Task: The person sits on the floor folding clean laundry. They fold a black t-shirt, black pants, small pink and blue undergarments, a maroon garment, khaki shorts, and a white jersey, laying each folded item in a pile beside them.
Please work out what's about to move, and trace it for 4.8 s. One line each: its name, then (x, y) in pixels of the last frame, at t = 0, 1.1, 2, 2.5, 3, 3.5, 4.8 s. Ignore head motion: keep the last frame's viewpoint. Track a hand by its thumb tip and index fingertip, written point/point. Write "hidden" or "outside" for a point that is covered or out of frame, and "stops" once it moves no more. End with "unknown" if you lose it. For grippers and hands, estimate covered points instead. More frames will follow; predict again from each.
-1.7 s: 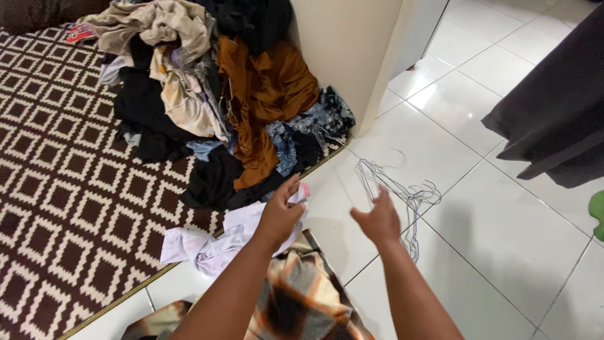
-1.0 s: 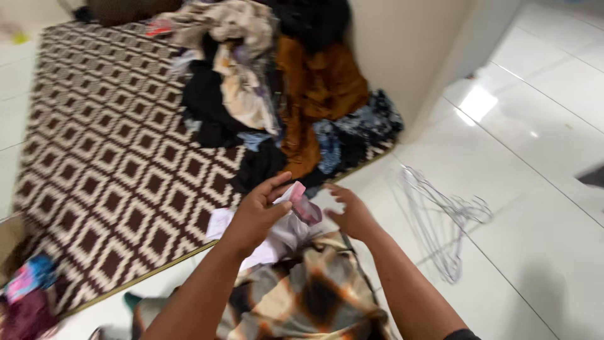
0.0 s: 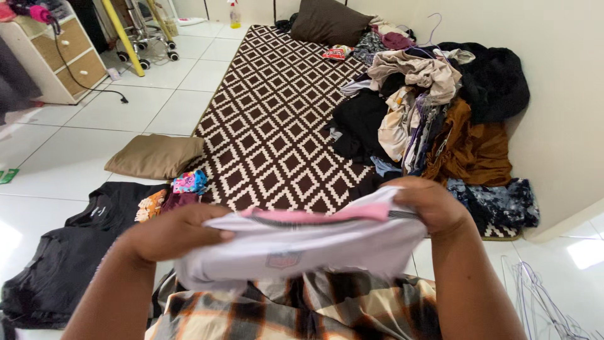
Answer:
white jersey with pink and blue trim: (302, 246) (284, 242) (290, 248) (295, 255) (301, 243) (298, 237) (316, 233)
left hand: (230, 222)/(238, 220) (320, 312)/(314, 277) (288, 281)/(281, 268) (294, 263)/(298, 260) (302, 201)/(308, 212) (337, 293)/(336, 291) (256, 185)/(271, 179)
right hand: (393, 187)/(374, 196) (330, 256)/(320, 254) (347, 237)/(342, 243) (345, 252)/(338, 252) (347, 225)/(348, 216) (298, 207)/(288, 206) (382, 188)/(372, 188)

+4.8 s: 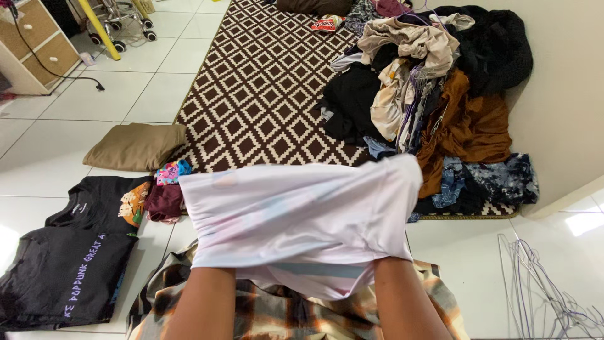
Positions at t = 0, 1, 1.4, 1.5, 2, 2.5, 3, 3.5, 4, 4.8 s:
white jersey with pink and blue trim: (302, 219) (303, 235) (301, 257) (293, 244) (311, 198) (300, 229) (274, 202) (261, 231) (282, 247) (284, 240)
left hand: (233, 173)/(250, 165) (221, 182)/(240, 173) (287, 219)/(305, 220) (280, 219)/(298, 222) (202, 220)/(218, 210) (209, 190)/(181, 160) (267, 182)/(273, 180) (228, 190)/(236, 177) (292, 229)/(290, 231) (277, 228)/(265, 245)
right hand: (370, 168)/(361, 168) (382, 174)/(384, 173) (321, 233)/(323, 236) (321, 221)/(319, 226) (426, 135)/(417, 122) (411, 152)/(403, 144) (344, 159)/(353, 120) (317, 222)/(312, 216) (324, 215)/(319, 214) (337, 205)/(326, 205)

